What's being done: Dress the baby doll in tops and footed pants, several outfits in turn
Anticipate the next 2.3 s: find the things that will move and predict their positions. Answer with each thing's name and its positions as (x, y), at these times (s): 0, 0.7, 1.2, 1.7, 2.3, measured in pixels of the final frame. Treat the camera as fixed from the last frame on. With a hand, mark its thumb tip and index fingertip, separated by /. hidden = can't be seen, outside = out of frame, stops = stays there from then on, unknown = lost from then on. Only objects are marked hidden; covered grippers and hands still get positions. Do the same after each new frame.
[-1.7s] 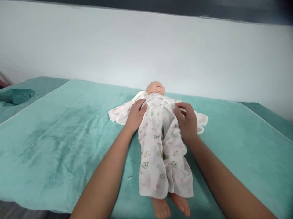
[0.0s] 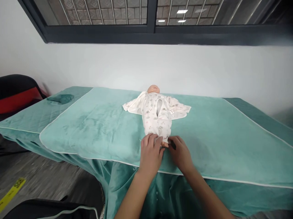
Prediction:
white printed baby pants: (157, 118) (159, 122) (159, 125) (159, 125) (158, 122)
left hand: (163, 148)/(164, 139) (163, 148)/(167, 145) (148, 143)/(150, 142) (143, 120)/(144, 116) (146, 115)/(148, 115)
right hand: (168, 143)/(167, 142) (179, 152)/(172, 148) (179, 134)/(176, 133) (168, 119)/(166, 118) (163, 119)/(162, 120)

